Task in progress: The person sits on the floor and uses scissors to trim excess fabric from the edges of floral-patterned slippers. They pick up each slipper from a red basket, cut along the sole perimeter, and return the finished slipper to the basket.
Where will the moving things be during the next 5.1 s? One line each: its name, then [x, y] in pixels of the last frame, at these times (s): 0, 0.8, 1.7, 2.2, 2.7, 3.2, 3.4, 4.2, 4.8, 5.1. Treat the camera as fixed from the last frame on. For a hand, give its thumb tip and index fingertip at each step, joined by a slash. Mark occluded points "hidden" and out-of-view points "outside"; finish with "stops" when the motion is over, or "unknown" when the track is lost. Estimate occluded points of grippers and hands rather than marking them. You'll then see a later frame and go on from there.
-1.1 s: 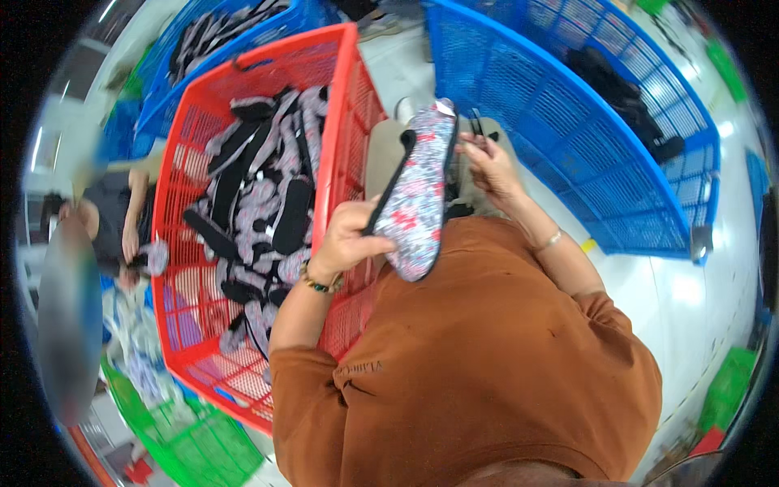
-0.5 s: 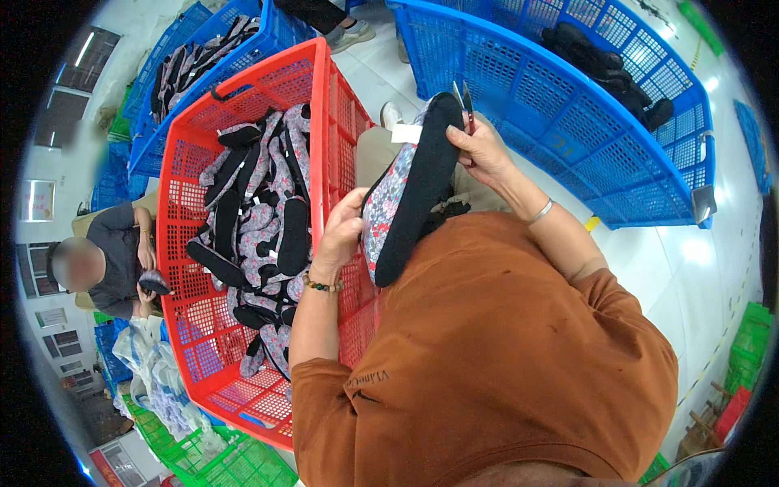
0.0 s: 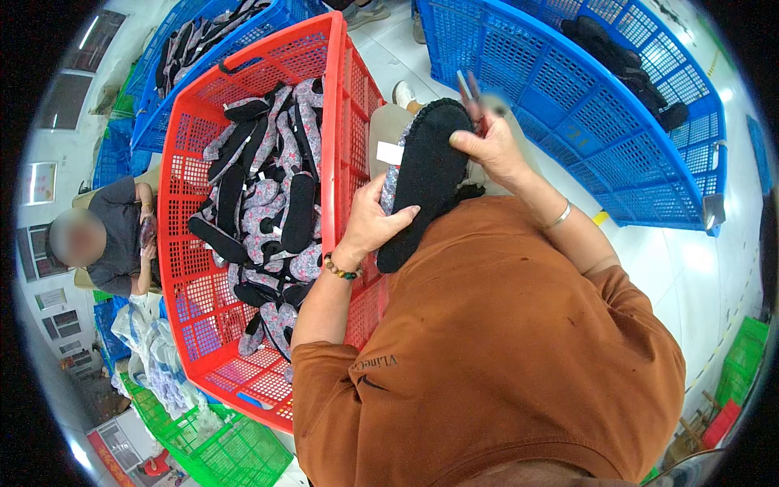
small trimming scissors: [472, 100] [497, 89] [482, 89] [439, 147] [438, 151] [440, 148] [438, 150] [441, 151] [444, 134] [472, 110]
right hand: [452, 132]/[452, 116] [479, 101]/[485, 106] [470, 100]/[481, 99] [440, 166]/[466, 147] [437, 171]/[465, 155] [437, 165]/[465, 151] [435, 166]/[463, 151] [437, 167]/[466, 156] [439, 151]/[467, 139] [458, 118]/[477, 112]

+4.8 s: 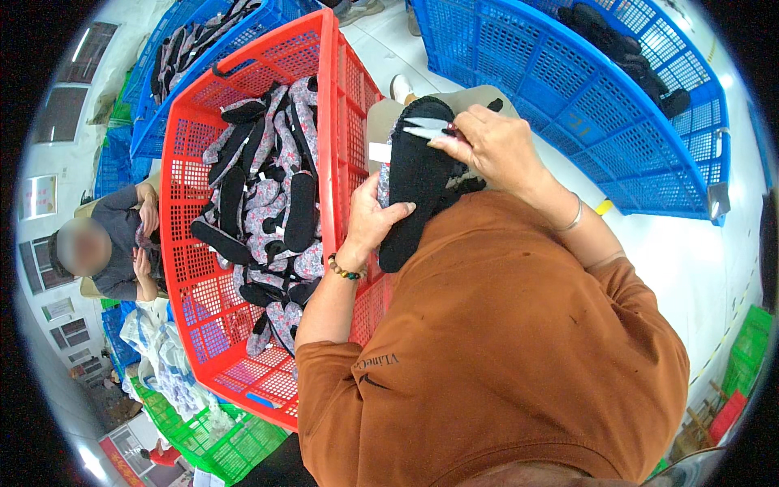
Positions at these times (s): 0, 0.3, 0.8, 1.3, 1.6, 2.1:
floral slipper with black sole: [415, 181] [407, 178] [378, 180] stops
small trimming scissors: [441, 129] [469, 104] [450, 125] [426, 141] [424, 146] [423, 116]
left hand: [411, 206]/[405, 177] [401, 208]/[402, 174] [371, 214]/[378, 157] [369, 214]/[384, 157] [368, 213]/[389, 159] [368, 205]/[383, 151]
right hand: [436, 147]/[464, 134] [455, 112]/[474, 106] [444, 144]/[458, 133] [419, 163]/[432, 136] [416, 166]/[430, 137] [428, 128]/[432, 134]

